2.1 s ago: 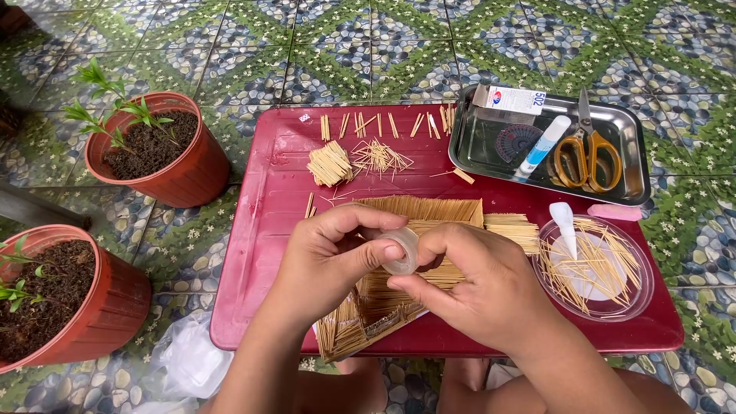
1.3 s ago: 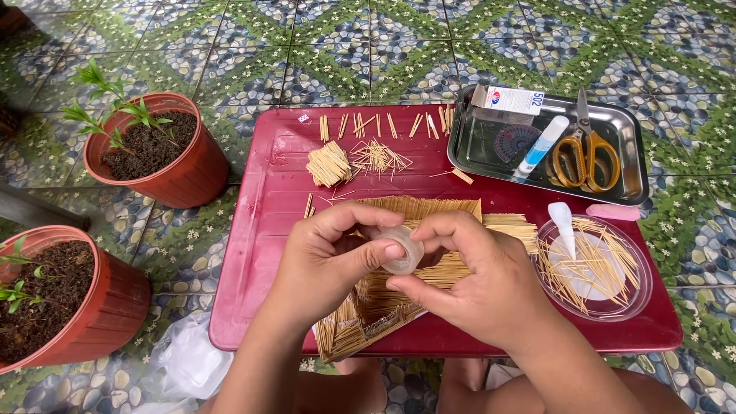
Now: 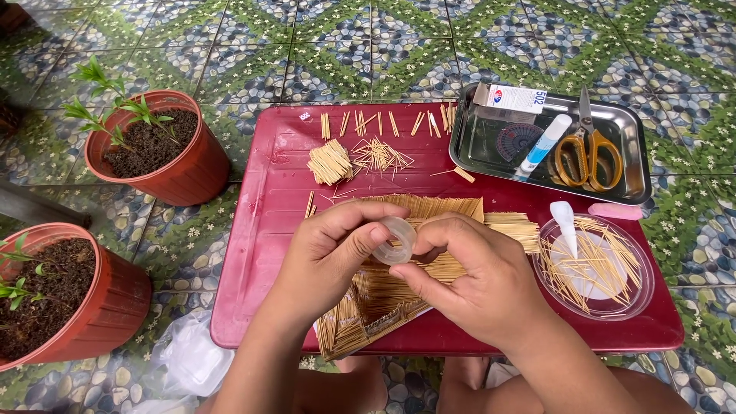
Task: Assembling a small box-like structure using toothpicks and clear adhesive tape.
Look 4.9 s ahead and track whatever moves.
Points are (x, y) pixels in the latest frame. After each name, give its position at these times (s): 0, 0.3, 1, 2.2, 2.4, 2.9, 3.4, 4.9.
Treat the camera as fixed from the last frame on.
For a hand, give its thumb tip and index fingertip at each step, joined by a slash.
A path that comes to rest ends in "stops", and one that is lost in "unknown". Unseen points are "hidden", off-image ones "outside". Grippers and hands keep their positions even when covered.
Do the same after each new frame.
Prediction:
roll of clear tape: (393, 240) (393, 242) (393, 245) (401, 237) (414, 246) (403, 243) stops
left hand: (383, 233)/(397, 215) (384, 234)/(398, 216) (383, 234)/(399, 219) (394, 257)/(393, 231) (400, 266)/(395, 237) (392, 251)/(396, 222) stops
right hand: (401, 271)/(421, 253) (400, 274)/(414, 250) (401, 275)/(422, 262) (421, 247)/(425, 215) (426, 241)/(422, 219) (412, 268)/(423, 239) (413, 270)/(418, 245) (412, 271)/(431, 250)

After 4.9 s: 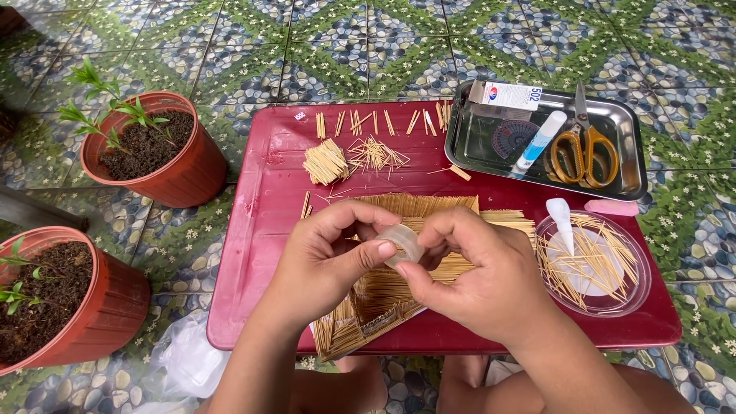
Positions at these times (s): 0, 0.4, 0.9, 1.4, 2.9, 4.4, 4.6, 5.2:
right hand: (409, 270)/(427, 249) (406, 270)/(420, 246) (407, 270)/(419, 250) (405, 268)/(412, 247) (404, 268)/(427, 274) (406, 270)/(427, 253) (406, 269)/(424, 252) (404, 272)/(430, 267)

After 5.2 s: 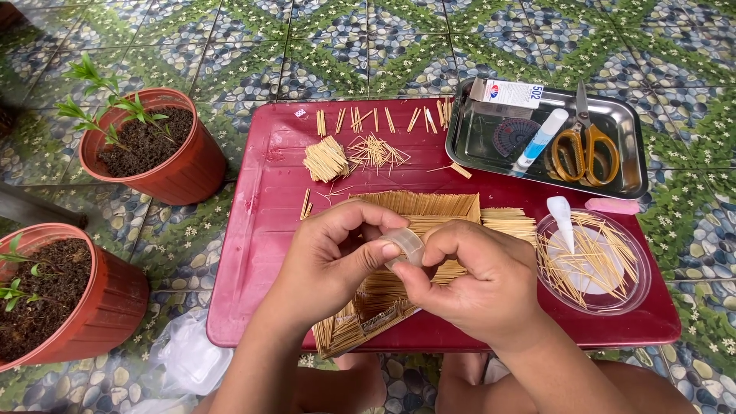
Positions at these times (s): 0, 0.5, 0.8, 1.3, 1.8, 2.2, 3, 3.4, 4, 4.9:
roll of clear tape: (401, 248) (402, 248) (398, 248) (396, 245) (396, 250) (395, 250) (390, 253) (390, 255) (385, 238) (390, 245)
left hand: (394, 252)/(400, 227) (394, 250)/(400, 226) (392, 249)/(398, 224) (388, 246)/(394, 221) (388, 250)/(395, 226) (385, 248)/(393, 225) (383, 251)/(391, 232) (382, 254)/(390, 233) (375, 239)/(379, 215) (383, 243)/(393, 219)
right hand: (406, 269)/(432, 264) (403, 266)/(428, 255) (402, 270)/(428, 266) (425, 259)/(425, 240) (425, 256)/(424, 248) (426, 255)/(424, 247) (422, 260)/(420, 247) (420, 262)/(419, 253) (434, 257)/(442, 245) (420, 244)/(423, 238)

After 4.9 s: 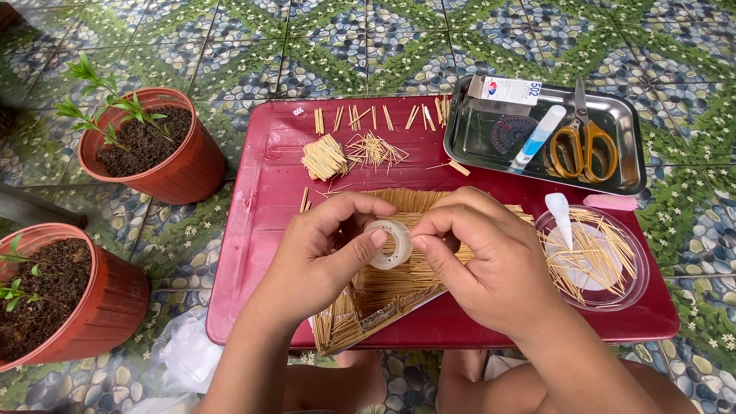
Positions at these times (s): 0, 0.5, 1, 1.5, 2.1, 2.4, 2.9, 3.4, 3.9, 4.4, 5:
roll of clear tape: (388, 244) (378, 238) (352, 226) (354, 228) (365, 234) (376, 268) (469, 197) (480, 301) (434, 298) (449, 316) (446, 318)
left hand: (380, 242)/(390, 217) (367, 234)/(378, 231) (341, 223)/(347, 231) (342, 229)/(349, 223) (351, 233)/(370, 195) (366, 259)/(389, 254) (461, 302)/(427, 250) (500, 341)/(496, 259) (464, 312)/(461, 252) (474, 343)/(492, 249) (474, 348)/(488, 237)
right hand: (418, 242)/(421, 236) (422, 232)/(424, 230) (435, 224)/(437, 224) (439, 222)/(440, 223) (456, 209)/(456, 211) (461, 211)/(456, 211) (503, 233)/(502, 230) (524, 277)/(523, 277) (515, 242)/(508, 251) (492, 235)/(480, 244) (485, 229)/(473, 232)

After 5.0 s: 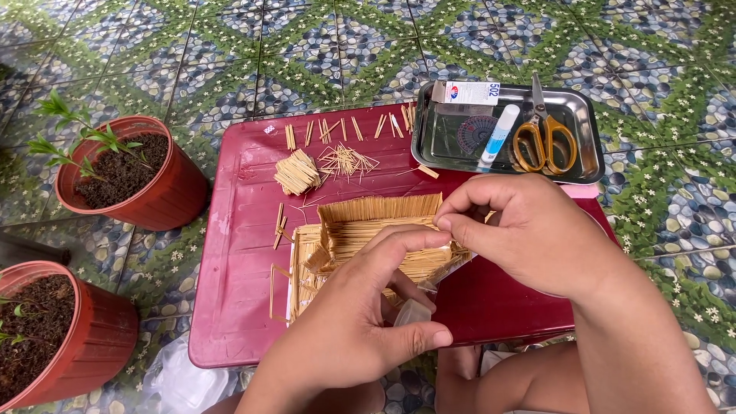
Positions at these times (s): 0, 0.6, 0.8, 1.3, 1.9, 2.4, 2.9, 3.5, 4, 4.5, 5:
roll of clear tape: (413, 316) (415, 303) (428, 309) (414, 293) (367, 268) (378, 275) (381, 281) (374, 280) (376, 282) (371, 280) (336, 253)
orange-handled scissors: (542, 125) (542, 125) (540, 122) (557, 128) (545, 231) (501, 261) (493, 262) (563, 186) (571, 150) (560, 147) (559, 153)
cut strip of clear tape: hidden hidden hidden hidden hidden hidden hidden (359, 186) (361, 184) (351, 181) (296, 152)
left hand: (441, 343)/(447, 235) (447, 335)/(434, 222) (441, 324)/(432, 219) (440, 326)/(424, 209) (388, 294)/(358, 182) (396, 305)/(376, 192) (400, 311)/(382, 197) (395, 299)/(353, 174) (397, 301)/(358, 175) (387, 296)/(350, 171) (344, 259)/(286, 144)
right hand: (451, 227)/(441, 231) (558, 152)/(568, 158) (535, 145)/(563, 150) (554, 155)/(578, 161) (582, 268)/(558, 231) (556, 282)/(519, 260) (537, 273)/(520, 267) (557, 215)/(585, 209) (572, 162)/(599, 184) (553, 163)/(589, 172) (450, 187)/(446, 177)

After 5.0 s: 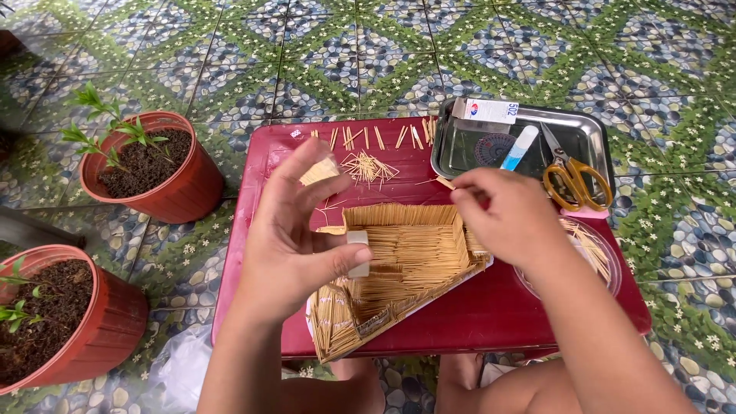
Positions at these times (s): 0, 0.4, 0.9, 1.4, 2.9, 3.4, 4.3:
roll of clear tape: (358, 253) (325, 209) (311, 210) (311, 214) (376, 216) (505, 196) (502, 204)
cut strip of clear tape: (325, 155) (275, 122) (275, 135) (277, 139) (336, 151) (330, 159) (379, 164)
left hand: (365, 259)/(315, 146) (331, 205)/(263, 114) (322, 214)/(267, 127) (325, 214)/(270, 130) (393, 225)/(328, 138) (336, 204)/(316, 145) (343, 226)/(362, 153)
right hand: (461, 196)/(457, 186) (404, 193)/(416, 211) (388, 193)/(396, 208) (387, 197)/(387, 196) (393, 253)/(393, 243) (517, 211)/(518, 204) (418, 219)/(409, 208)

